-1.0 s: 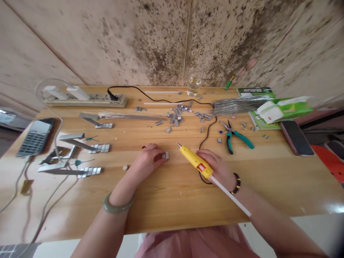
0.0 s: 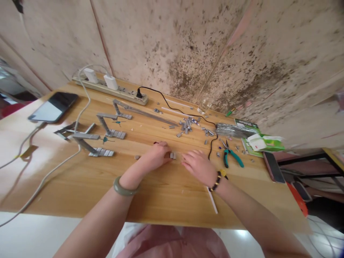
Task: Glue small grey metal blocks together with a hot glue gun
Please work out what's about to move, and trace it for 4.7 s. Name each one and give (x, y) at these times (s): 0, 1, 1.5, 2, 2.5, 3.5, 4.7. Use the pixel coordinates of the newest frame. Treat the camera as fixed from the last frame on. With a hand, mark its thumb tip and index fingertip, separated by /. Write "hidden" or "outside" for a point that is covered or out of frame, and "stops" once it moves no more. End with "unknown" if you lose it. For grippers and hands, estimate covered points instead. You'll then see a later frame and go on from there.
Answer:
yellow hot glue gun: (221, 174) (221, 174) (221, 174) (204, 169) (204, 170) (199, 180) (194, 183)
small cluster of grey metal blocks: (173, 156) (173, 156) (177, 155) (177, 155) (178, 156) (176, 163) (175, 164)
left hand: (170, 158)/(170, 157) (170, 157)/(172, 157) (171, 158)/(172, 154) (173, 157)/(174, 155) (174, 158)/(175, 157) (173, 165)/(176, 163) (176, 169)/(172, 167)
right hand: (183, 163)/(181, 158) (177, 158)/(173, 153) (213, 166)/(204, 159) (215, 174)/(207, 163) (208, 175)/(202, 169) (199, 186)/(196, 180) (193, 188)/(193, 187)

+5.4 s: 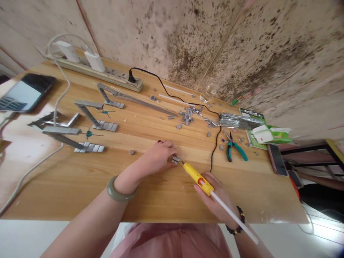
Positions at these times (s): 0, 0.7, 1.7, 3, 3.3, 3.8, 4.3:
yellow hot glue gun: (198, 179) (193, 179) (191, 179) (193, 179) (194, 179) (191, 178) (194, 179)
right hand: (197, 185)/(197, 182) (192, 183)/(192, 182) (190, 183)/(190, 183) (192, 183)/(192, 184) stops

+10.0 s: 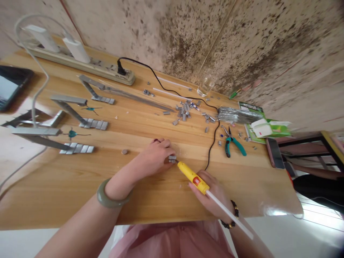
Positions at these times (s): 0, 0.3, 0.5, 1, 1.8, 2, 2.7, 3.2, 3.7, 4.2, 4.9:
yellow hot glue gun: (193, 178) (192, 178) (191, 178) (190, 177) (191, 177) (191, 177) (193, 176) (204, 176) (205, 177) (202, 177) (197, 179)
small cluster of grey metal blocks: (172, 159) (173, 159) (172, 159) (173, 159) (173, 159) (173, 159) (173, 159) (172, 159) (174, 152) (170, 154) (161, 157)
left hand: (173, 162)/(173, 159) (172, 162)/(173, 159) (171, 164)/(173, 158) (170, 161)/(173, 159) (171, 161)/(173, 159) (171, 161)/(173, 159) (172, 161)/(173, 159) (171, 161)/(173, 159) (172, 155)/(174, 152) (169, 153)/(167, 142) (157, 158)/(160, 148)
right hand: (192, 182)/(195, 186) (191, 181)/(193, 184) (189, 181)/(192, 185) (189, 181)/(192, 184) (189, 181)/(192, 185) (189, 181)/(193, 185) (191, 182)/(196, 185) (202, 182)/(202, 179) (202, 183)/(202, 176) (200, 183)/(200, 179) (196, 184)/(196, 179)

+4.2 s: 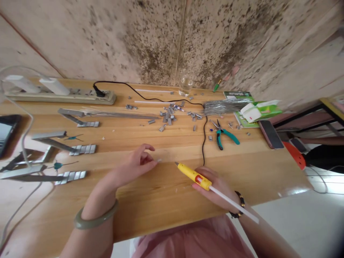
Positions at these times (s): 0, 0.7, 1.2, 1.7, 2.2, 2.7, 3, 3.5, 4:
yellow hot glue gun: (195, 177) (191, 180) (187, 180) (184, 181) (183, 179) (184, 178) (185, 178) (183, 177) (187, 178)
small cluster of grey metal blocks: (159, 161) (153, 166) (156, 166) (163, 166) stops
left hand: (157, 162)/(155, 151) (149, 168)/(151, 157) (155, 167)/(157, 163) (163, 167)/(163, 166) stops
right hand: (194, 184)/(194, 179) (191, 185)/(190, 181) (188, 186)/(185, 180) (183, 188)/(183, 183) (183, 186)/(183, 183) (183, 184)/(185, 184) (184, 184)/(187, 185) (181, 182)/(186, 184) (185, 184)/(190, 187)

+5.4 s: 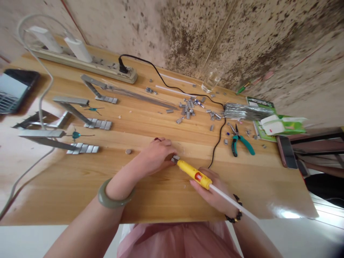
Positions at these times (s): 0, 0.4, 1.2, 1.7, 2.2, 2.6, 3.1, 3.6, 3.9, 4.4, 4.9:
yellow hot glue gun: (195, 175) (196, 175) (195, 175) (197, 176) (210, 192) (223, 168) (214, 165) (224, 168) stops
left hand: (174, 161)/(176, 158) (175, 161)/(176, 158) (174, 161)/(176, 157) (174, 161)/(175, 157) (171, 160)/(176, 156) (168, 157)/(174, 145) (168, 158)/(172, 150) (170, 158)/(169, 155) stops
right hand: (193, 179)/(198, 184) (194, 179)/(199, 185) (193, 180)/(198, 184) (195, 181)/(200, 186) (208, 196)/(204, 184) (228, 172)/(224, 164) (221, 170)/(221, 151) (196, 165)/(192, 162) (180, 156)/(180, 159) stops

